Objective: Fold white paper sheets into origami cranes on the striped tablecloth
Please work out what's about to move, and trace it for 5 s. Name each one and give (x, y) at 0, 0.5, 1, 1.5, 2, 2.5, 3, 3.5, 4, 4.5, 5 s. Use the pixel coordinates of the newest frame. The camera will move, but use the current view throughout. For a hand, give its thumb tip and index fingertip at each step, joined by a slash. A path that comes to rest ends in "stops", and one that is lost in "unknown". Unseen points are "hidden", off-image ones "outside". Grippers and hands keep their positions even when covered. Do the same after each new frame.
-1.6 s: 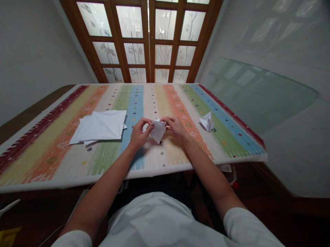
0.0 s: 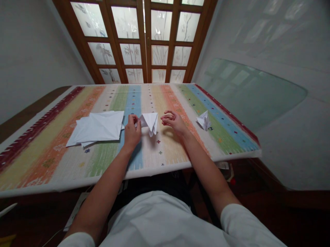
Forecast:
white origami paper crane: (150, 122) (148, 130) (154, 125) (153, 124) (158, 131) (154, 127) (149, 122) (152, 126) (152, 126) (150, 128) (148, 130)
left hand: (140, 121)/(138, 120) (147, 129)/(143, 124) (150, 126)/(145, 125) (145, 123)/(141, 119) (156, 135)/(154, 123) (150, 124)/(147, 124) (140, 124)/(138, 112) (149, 129)/(149, 119) (143, 127)/(144, 118) (142, 125)/(141, 121) (143, 136)/(137, 127)
right hand: (161, 119)/(165, 116) (152, 140)/(149, 126) (154, 129)/(152, 118) (157, 123)/(160, 113) (155, 126)/(158, 114) (158, 120)/(161, 115) (162, 118)/(166, 112) (160, 114)/(159, 108) (161, 117)/(153, 123) (158, 135)/(156, 134) (158, 136)/(158, 136)

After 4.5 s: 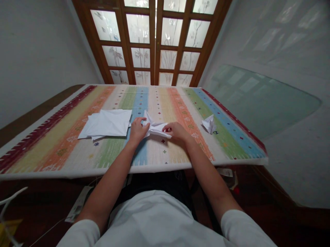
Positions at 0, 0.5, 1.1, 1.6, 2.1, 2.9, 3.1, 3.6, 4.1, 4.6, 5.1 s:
white origami paper crane: (156, 128) (154, 130) (151, 134) (154, 134) (158, 130) (160, 140) (160, 139) (161, 139) (109, 117) (96, 129) (96, 129)
white origami paper crane: (210, 126) (210, 126) (210, 126) (210, 126) (210, 126) (210, 126) (210, 126) (208, 127) (207, 125) (172, 124) (159, 124)
left hand: (148, 124)/(147, 121) (149, 135)/(144, 126) (145, 137)/(145, 128) (143, 137)/(151, 129) (145, 138)/(149, 130) (156, 143)/(154, 133) (157, 147)/(152, 133) (145, 139)/(151, 133) (90, 121)/(93, 115) (165, 133)/(161, 116) (163, 129)/(157, 126)
right hand: (163, 135)/(162, 134) (163, 136)/(163, 136) (160, 139)/(156, 135) (158, 144)/(159, 140) (165, 138)/(163, 139) (153, 138)/(151, 130) (155, 137)/(153, 128) (204, 117)/(212, 113) (209, 118)/(209, 117) (170, 117)/(172, 114) (159, 129)/(163, 127)

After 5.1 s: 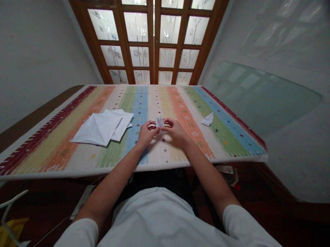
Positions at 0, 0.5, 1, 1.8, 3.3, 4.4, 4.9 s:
white origami paper crane: (159, 123) (161, 125) (166, 130) (158, 128) stops
left hand: (163, 128)/(157, 125) (161, 127)/(159, 126) (165, 131)/(162, 130) (157, 122)/(151, 123) (163, 126)/(157, 124) (159, 126)/(157, 121) (162, 130)/(158, 121)
right hand: (159, 128)/(163, 126) (163, 125)/(165, 122) (165, 122)/(164, 123) (161, 127)/(159, 119) (159, 127)/(161, 126) (162, 126)/(163, 121) (159, 130)/(161, 123)

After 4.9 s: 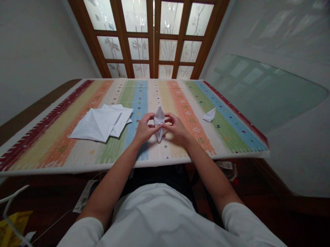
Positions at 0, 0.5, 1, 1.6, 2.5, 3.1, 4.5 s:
white origami paper crane: (159, 123) (161, 124) (160, 124) (159, 124) (152, 117) (150, 117) (161, 121)
left hand: (162, 125)/(158, 117) (157, 127)/(162, 118) (154, 124)/(156, 115) (156, 121)/(154, 119) (151, 118)/(149, 113) (153, 119)/(147, 110) (160, 125)/(156, 116)
right hand: (159, 126)/(161, 118) (162, 124)/(161, 120) (164, 121)/(163, 118) (162, 122)/(161, 115) (157, 128)/(161, 127) (159, 126)/(160, 123) (161, 122)/(161, 113)

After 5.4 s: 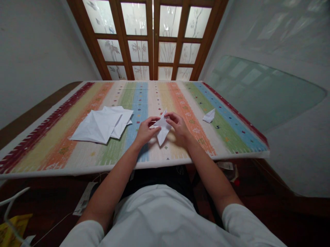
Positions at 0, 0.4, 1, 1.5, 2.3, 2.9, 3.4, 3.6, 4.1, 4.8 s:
white origami paper crane: (162, 128) (163, 130) (159, 130) (165, 122) (158, 122) (159, 120) (161, 124) (160, 123) (154, 121) (155, 127)
left hand: (161, 128)/(160, 120) (161, 125)/(157, 125) (159, 121)/(157, 122) (161, 123)/(157, 127) (156, 122)/(152, 118) (151, 119)/(151, 120) (151, 122)/(150, 127) (150, 122)/(149, 127) (142, 120)/(140, 122) (142, 126)/(137, 113)
right hand: (165, 120)/(164, 118) (165, 119)/(163, 119) (162, 124)/(162, 126) (170, 113)/(169, 119) (159, 133)/(156, 119) (170, 116)/(165, 117) (163, 122)/(167, 113) (165, 122)/(169, 111) (167, 121)/(168, 117) (175, 131)/(170, 131)

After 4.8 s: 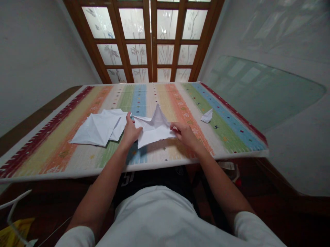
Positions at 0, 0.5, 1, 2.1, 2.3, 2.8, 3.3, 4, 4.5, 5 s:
white origami paper crane: (153, 128) (156, 135) (157, 133) (151, 131) (120, 122) (102, 124) stops
white origami paper crane: (207, 117) (207, 117) (207, 117) (203, 118) (198, 114) (172, 119) (161, 123) stops
left hand: (140, 128)/(135, 115) (146, 132)/(152, 129) (161, 146)/(160, 131) (132, 130)/(137, 128) (101, 121)/(105, 117) (144, 125)/(145, 118) (160, 130)/(158, 126) stops
right hand: (173, 132)/(168, 132) (172, 145)/(167, 132) (162, 139)/(159, 131) (205, 118)/(205, 117) (197, 116)/(199, 116) (172, 120)/(174, 119) (162, 126)/(163, 118) (160, 128)/(163, 116) (162, 125)/(163, 124) (161, 126)/(159, 119)

